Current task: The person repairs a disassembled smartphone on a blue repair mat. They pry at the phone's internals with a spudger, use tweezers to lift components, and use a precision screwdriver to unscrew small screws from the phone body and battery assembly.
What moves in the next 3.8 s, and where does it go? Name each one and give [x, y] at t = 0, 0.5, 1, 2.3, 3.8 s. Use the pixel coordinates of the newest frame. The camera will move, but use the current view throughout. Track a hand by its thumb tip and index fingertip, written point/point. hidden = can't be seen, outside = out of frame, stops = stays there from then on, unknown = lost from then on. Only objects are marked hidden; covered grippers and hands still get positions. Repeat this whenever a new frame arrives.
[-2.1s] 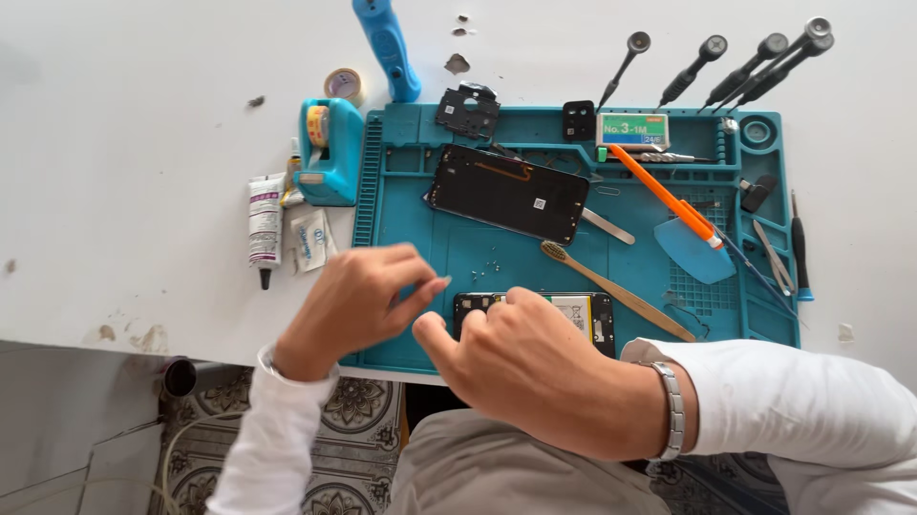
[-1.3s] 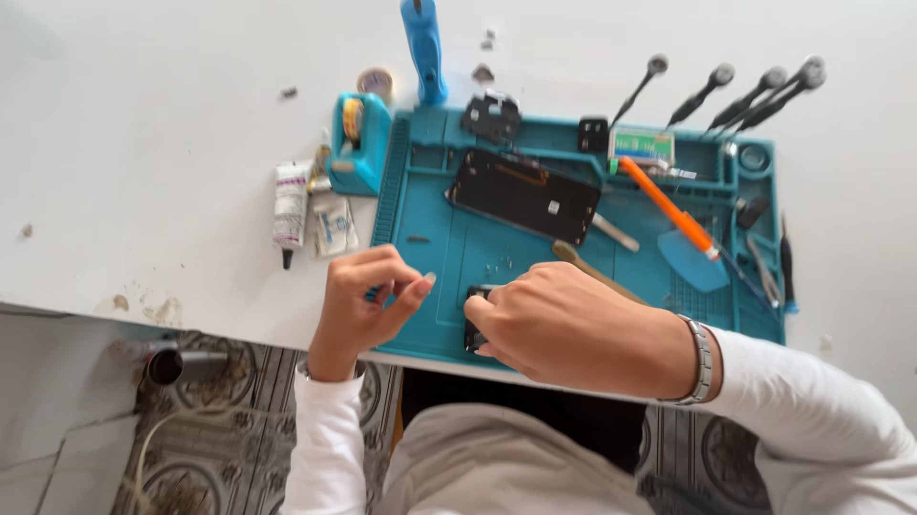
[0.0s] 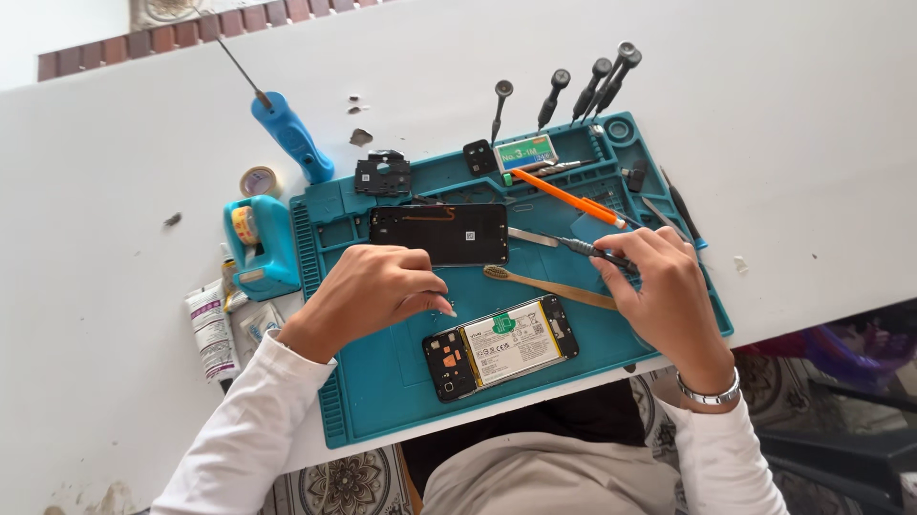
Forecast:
flat metal tweezers: [533, 237] [533, 237] [539, 219] [546, 293] [507, 347]
black plastic motherboard cover: [449, 363] [449, 363] [449, 363] [449, 363] [428, 369]
left hand: [449, 311]/[435, 298] [444, 275]/[436, 273] [449, 279]/[438, 277] [451, 286]/[435, 283] [441, 423]/[459, 334]
right hand: [593, 262]/[599, 245] [556, 264]/[557, 237] [572, 211]/[580, 207] [557, 271]/[553, 267] [506, 347]/[494, 338]

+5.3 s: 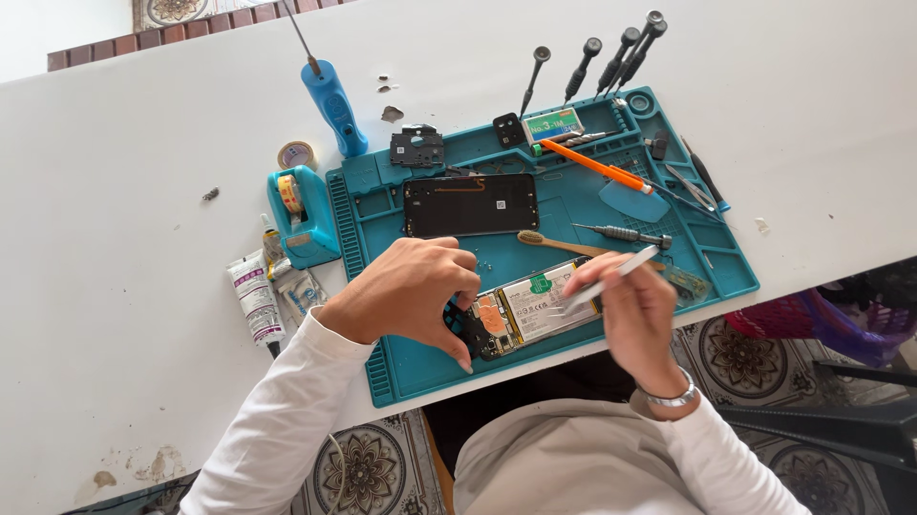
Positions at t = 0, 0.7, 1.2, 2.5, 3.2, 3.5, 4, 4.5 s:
blue phone back cover with black inside: [470, 205] [470, 205] [474, 194] [534, 286] [536, 300] [533, 311] [561, 356] [564, 373]
flat metal tweezers: [605, 282] [560, 199] [541, 164] hidden [636, 280] [639, 331] [662, 393] [665, 412]
black plastic motherboard cover: [466, 329] [419, 329] [416, 320] hidden hidden [423, 296] stops
left hand: [465, 371]/[451, 309] [440, 323]/[437, 309] [436, 316]/[427, 276] [452, 292]/[456, 280] [439, 307]/[450, 272] [467, 356]/[436, 286] [496, 400]/[501, 385] [506, 433]/[514, 407]
right hand: [608, 271]/[584, 275] [549, 213]/[550, 197] [527, 172]/[542, 174] [612, 272]/[580, 261] [589, 338]/[585, 254] [581, 339]/[592, 276] [619, 365]/[617, 343] [620, 406]/[612, 369]

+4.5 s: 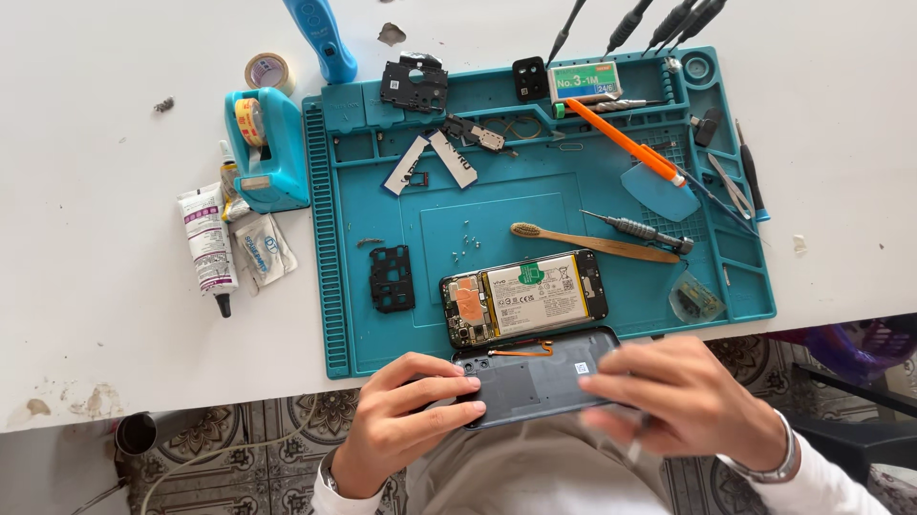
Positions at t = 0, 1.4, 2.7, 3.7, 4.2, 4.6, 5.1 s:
blue phone back cover with black inside: [537, 378] [570, 371] [548, 377] [552, 363] [558, 354] stops
grey precision screwdriver: [640, 230] [640, 230] [640, 230] [519, 245] [501, 209] [529, 196] [534, 180]
flat metal tweezers: [638, 438] [527, 341] [679, 200] [546, 245] [532, 211] [560, 194] [565, 191]
bunch of tiny screws: [466, 245] [466, 245] [466, 245] [466, 245] [445, 219] [471, 206] [481, 177]
left hand: [465, 422]/[478, 401] [496, 410]/[497, 392] [470, 418]/[481, 400] [481, 404]/[486, 388] [475, 375]/[479, 366] [475, 372]/[481, 365] [485, 384]/[484, 373]
right hand: [591, 418]/[591, 380] [535, 355]/[517, 344] [665, 210]/[660, 198] [550, 251]/[542, 235] [529, 218]/[530, 205] [563, 205]/[558, 192] [567, 201]/[567, 173]

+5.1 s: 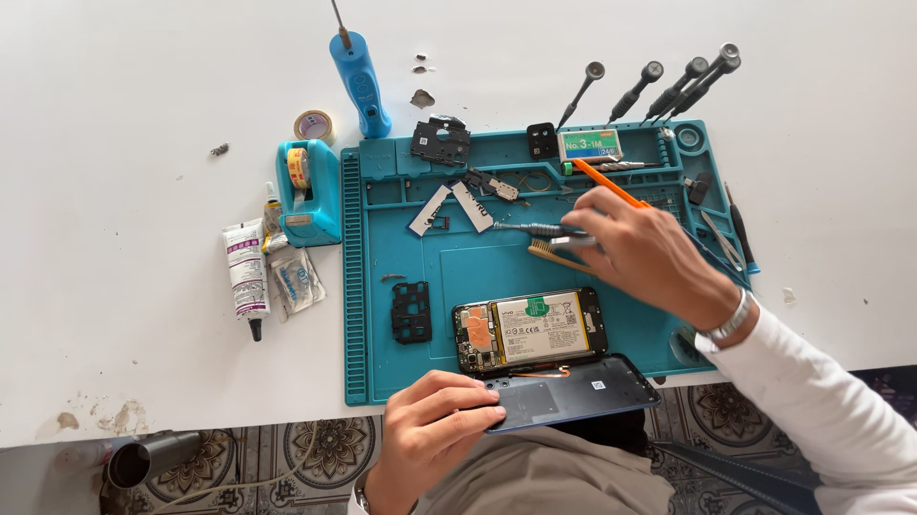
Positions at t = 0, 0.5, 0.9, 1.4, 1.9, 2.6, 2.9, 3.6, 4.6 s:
opened smartphone body with battery: [530, 329] [530, 332] [523, 310] [511, 263] stops
blue phone back cover with black inside: [567, 393] [566, 401] [560, 382] [552, 376] [560, 357] [550, 330] [550, 332] [545, 324] [541, 323]
grey precision screwdriver: [546, 230] [558, 204] stops
flat metal tweezers: [573, 242] [563, 326] [563, 315] [553, 289] [551, 332] [512, 311] [511, 320] [501, 299] [506, 302]
bunch of tiny screws: [497, 226] [510, 207] stops
left hand: [497, 421]/[497, 409] [496, 434]/[499, 416] [482, 410]/[493, 392] [492, 411]/[488, 384] [494, 371]/[495, 355] [481, 348]/[482, 332] [483, 360]/[489, 336] [483, 348]/[484, 325] [489, 356]/[491, 331]
right hand: [575, 251]/[575, 225] [554, 373]/[541, 293] [547, 348]/[543, 273] [537, 303]/[535, 241] [543, 339]/[543, 319] [524, 315]/[505, 302] [522, 324]/[506, 310] [511, 309]/[502, 297] [515, 309]/[504, 302]

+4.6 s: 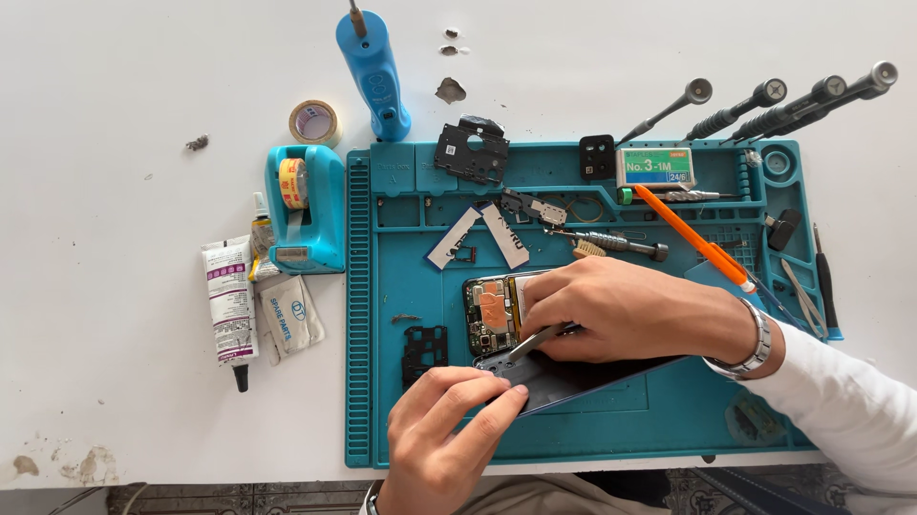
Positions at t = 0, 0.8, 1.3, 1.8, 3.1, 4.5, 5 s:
blue phone back cover with black inside: [576, 375] [586, 392] [575, 392] [575, 378] [570, 387] stops
flat metal tweezers: [534, 340] [522, 333] [523, 329] [557, 329] [610, 433] stops
left hand: [512, 408]/[519, 387] [508, 403]/[512, 366] [507, 402]/[514, 359] [508, 410]/[515, 361] outside/[495, 376] [485, 484]/[506, 364] [484, 476]/[511, 358]
right hand: [545, 352]/[531, 338] [534, 350]/[536, 339] [533, 350]/[534, 334] [577, 408]/[552, 327] [644, 428]/[612, 390] [653, 431]/[615, 382] [658, 433]/[617, 384]

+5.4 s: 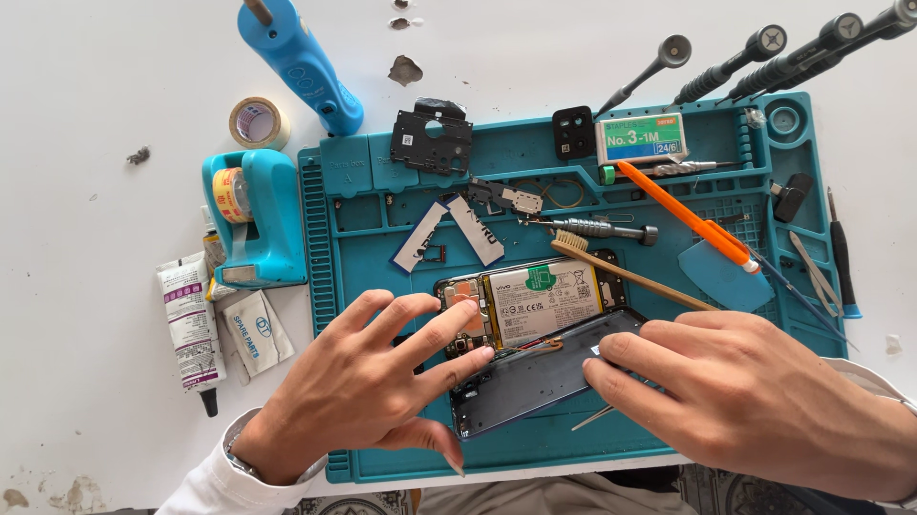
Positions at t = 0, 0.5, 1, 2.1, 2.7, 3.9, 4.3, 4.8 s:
blue phone back cover with black inside: [549, 373] [548, 374] [548, 378] [545, 384] [542, 389] [541, 395] stops
flat metal tweezers: [596, 416] [594, 417] [591, 419] [581, 431] [583, 449] [570, 451] [570, 402] [572, 343]
left hand: [462, 469]/[485, 352] [465, 456]/[482, 342] [478, 468]/[480, 334] [499, 468]/[474, 329] [476, 434]/[480, 334] [470, 473]/[466, 353] [427, 425]/[380, 326] [401, 392]/[364, 328]
right hand: [645, 412]/[604, 364] [648, 414]/[603, 364] [643, 420]/[599, 369] [627, 424]/[595, 380] [619, 433]/[593, 391] [571, 462]/[596, 424] [564, 420]/[626, 385] [565, 373]/[611, 338]

